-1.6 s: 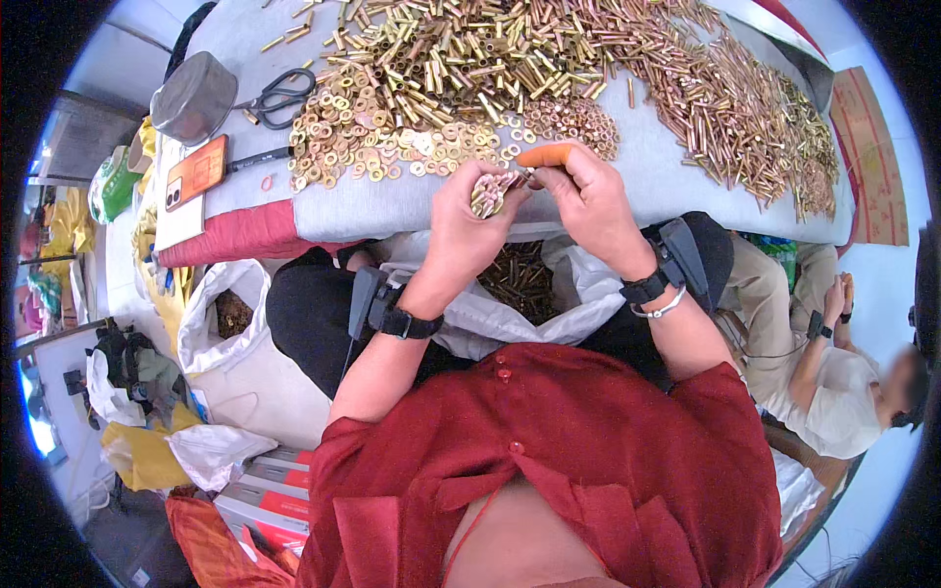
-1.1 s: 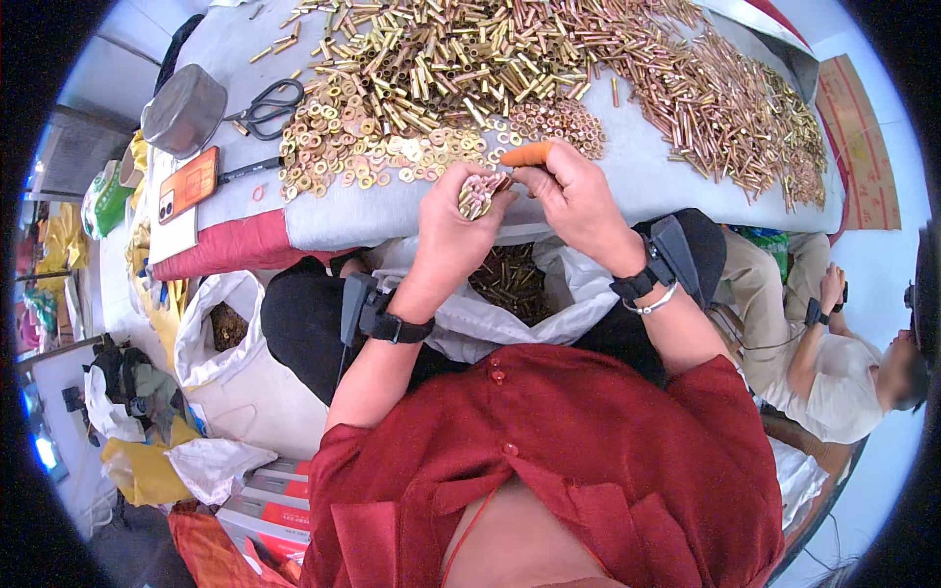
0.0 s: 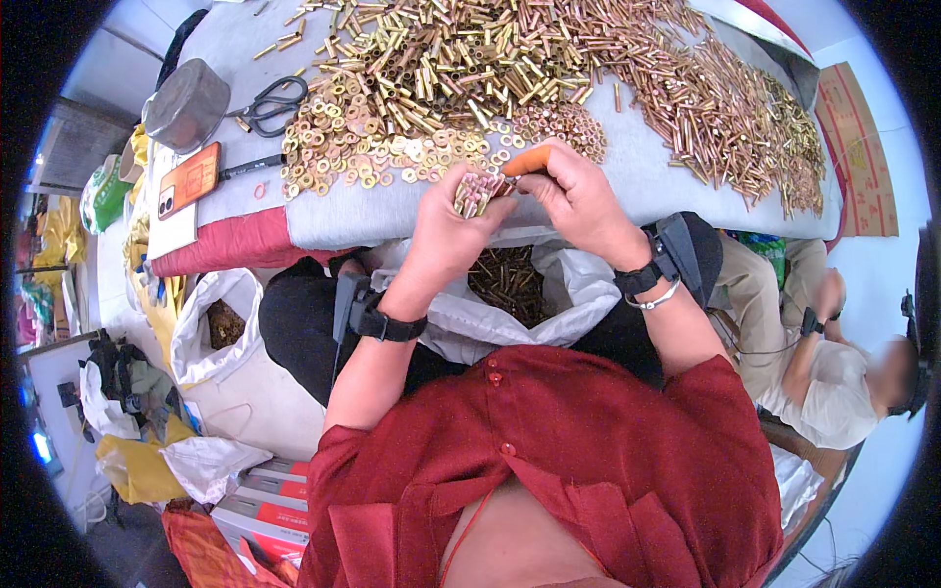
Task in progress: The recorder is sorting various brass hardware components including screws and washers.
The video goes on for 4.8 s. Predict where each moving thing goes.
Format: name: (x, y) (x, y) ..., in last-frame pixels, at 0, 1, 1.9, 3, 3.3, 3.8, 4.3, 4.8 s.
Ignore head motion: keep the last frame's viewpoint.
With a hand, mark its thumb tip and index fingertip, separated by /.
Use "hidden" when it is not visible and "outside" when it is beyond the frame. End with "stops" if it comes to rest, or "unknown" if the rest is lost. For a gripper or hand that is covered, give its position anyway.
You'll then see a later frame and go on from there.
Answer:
bunch of brass bolts: (473, 194) (472, 187) (486, 182) (480, 181) (456, 179) (441, 188) (493, 218) (480, 214)
brass sleeve anchor bolt: (506, 184) (508, 179) (522, 175) (525, 178) (508, 174) (494, 191) hidden hidden
left hand: (509, 206)/(497, 188) (509, 195)/(495, 175) (522, 189)/(508, 168) (525, 191)/(508, 176) (508, 185)/(493, 177) (487, 189)/(475, 189) (522, 231)/(513, 232) (515, 213)/(509, 214)
right hand: (525, 182)/(516, 169) (523, 167)/(516, 158) (527, 157)/(535, 155) (548, 154)/(526, 163) (590, 147)/(526, 151) (578, 151)/(529, 166) (485, 123)/(490, 101) (522, 187)/(519, 170)

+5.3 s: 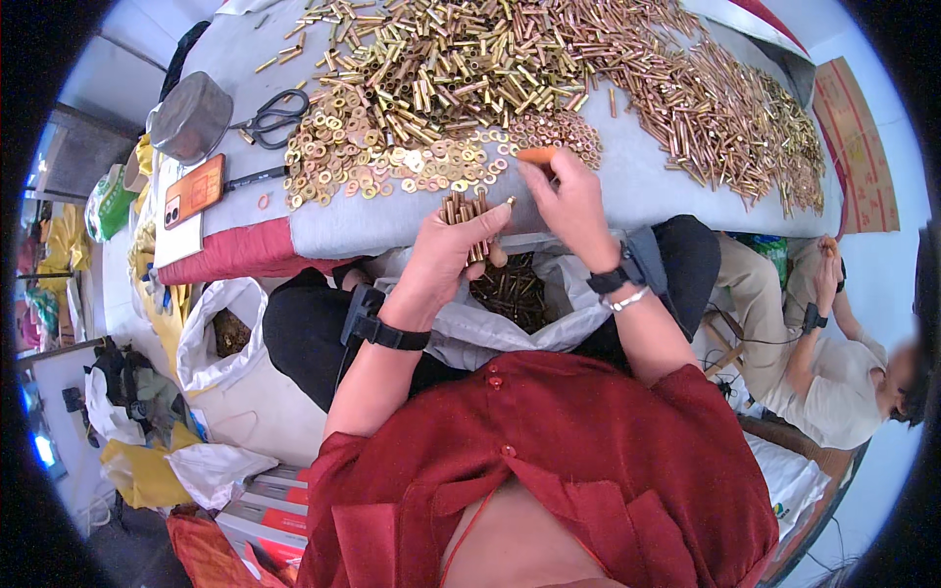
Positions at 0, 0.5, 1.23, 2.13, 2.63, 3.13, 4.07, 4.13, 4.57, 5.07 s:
bunch of brass bolts: (468, 218) (458, 207) (463, 205) (467, 202) (469, 202) (466, 198) (461, 197) (461, 199) (459, 197) (447, 193)
brass anchor sleeve: (509, 204) (493, 189) (502, 188) (511, 194) (509, 195) (509, 191) (507, 186) (508, 186) (505, 186) (491, 178)
small brass hex nut: hidden hidden hidden (519, 190) (516, 188) (514, 187) (512, 180) (512, 181) (511, 179) (495, 170)
left hand: (505, 209)/(501, 216) (488, 194)/(488, 199) (491, 194)/(493, 197) (504, 202)/(491, 198) (509, 201)/(493, 197) (508, 194)/(497, 195) (507, 200)/(491, 197) (504, 195)/(488, 194) (498, 196)/(488, 196) (480, 182)/(484, 189)
right hand: (519, 175)/(522, 165) (534, 171)/(544, 168) (546, 150)/(555, 141) (525, 193)/(519, 179) (516, 186)/(532, 180) (521, 177)/(521, 172) (519, 182)/(507, 170) (520, 182)/(507, 169) (541, 164)/(513, 169) (583, 163)/(519, 166)

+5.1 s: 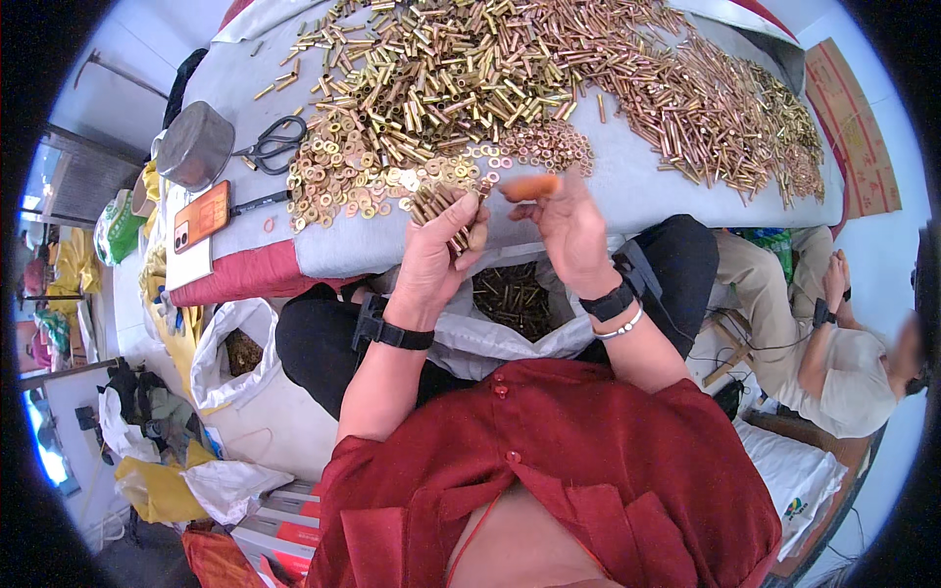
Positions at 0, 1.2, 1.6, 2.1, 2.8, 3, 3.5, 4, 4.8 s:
bunch of brass bolts: (440, 210) (475, 239) (488, 247) (482, 245) (446, 227) (450, 227) (444, 226) (454, 225) (467, 237)
brass anchor sleeve: hidden (520, 190) (515, 232) (510, 239) (479, 199) (481, 200) (473, 200) (485, 201) (500, 219)
small brass washer: hidden hidden hidden hidden hidden hidden hidden (531, 193) (503, 213)
left hand: (470, 197)/(475, 204) (508, 238)/(504, 247) (521, 254)/(514, 254) (517, 250)/(511, 253) (473, 208)/(479, 213) (477, 209)/(481, 211) (466, 206)/(474, 207) (481, 211)/(483, 206) (495, 225)/(502, 224)
right hand: (569, 171)/(508, 179) (537, 193)/(530, 176) (543, 228)/(530, 216) (540, 231)/(520, 223) (511, 165)/(513, 161) (517, 169)/(521, 163) (518, 178)/(524, 169) (529, 190)/(538, 181) (513, 229)/(513, 213)

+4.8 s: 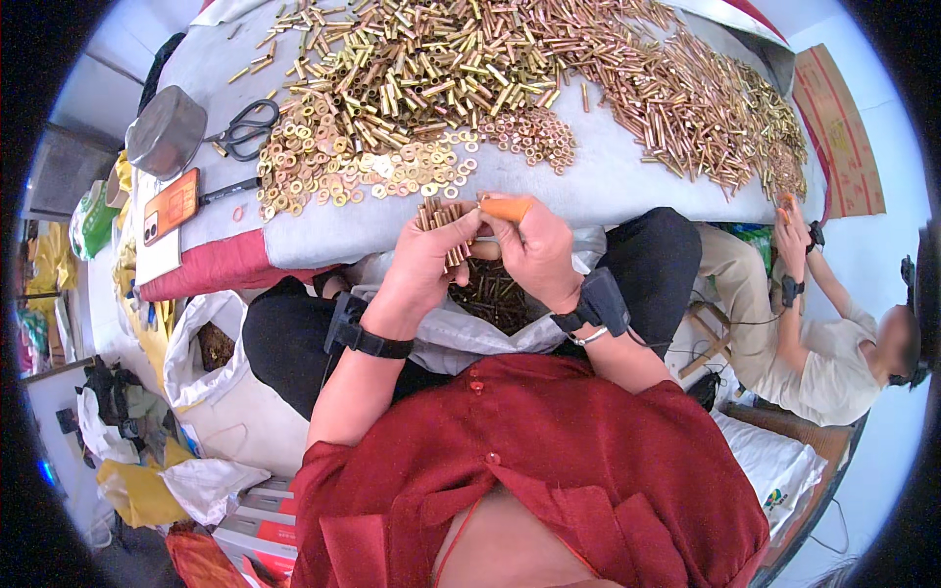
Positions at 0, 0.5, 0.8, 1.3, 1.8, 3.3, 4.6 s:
bunch of brass bolts: (444, 225) (418, 204) (407, 206) (438, 212) (423, 208) (440, 224) (434, 216)
brass anchor sleeve: (479, 207) (454, 188) (442, 189) (475, 200) (460, 184) hidden hidden
brass anchor sleeve: hidden hidden hidden hidden hidden (488, 182) (465, 195)
left hand: (474, 213)/(481, 213) (450, 195)/(451, 193) (440, 194)/(443, 192) (473, 209)/(466, 206) (459, 195)/(463, 195) (468, 204)/(470, 205) (462, 205)/(463, 205)
right hand: (492, 217)/(493, 202) (483, 141)/(497, 136) (477, 158)/(485, 153) (484, 193)/(482, 176) (548, 148)/(471, 168) (507, 187)/(505, 172) (487, 177)/(495, 168)

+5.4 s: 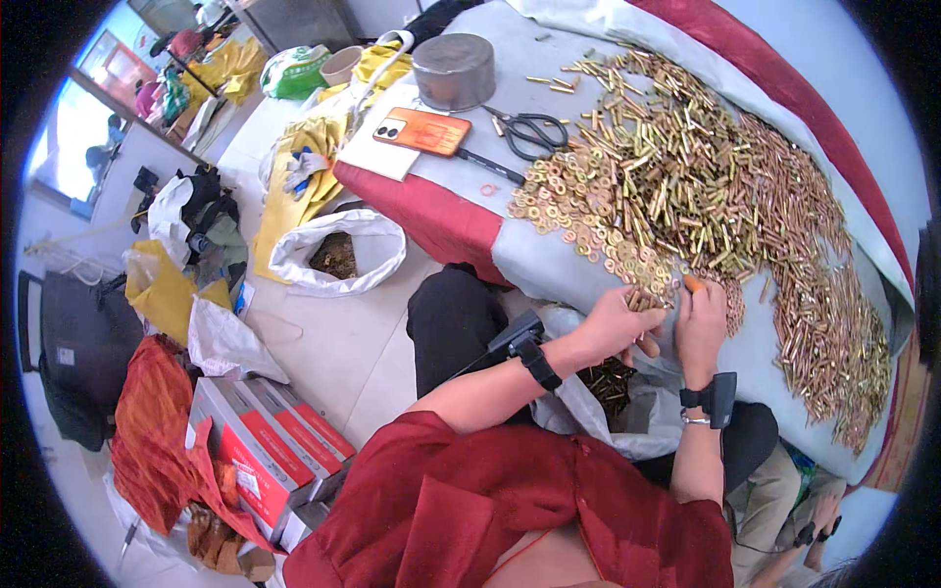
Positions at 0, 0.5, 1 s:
bunch of brass bolts: (643, 301) (669, 295) (700, 294)
left hand: (664, 313)/(660, 312) (680, 315)/(677, 312) (690, 319)/(686, 307)
right hand: (687, 293)/(694, 279) (700, 306)/(701, 294) (713, 299)/(713, 289)

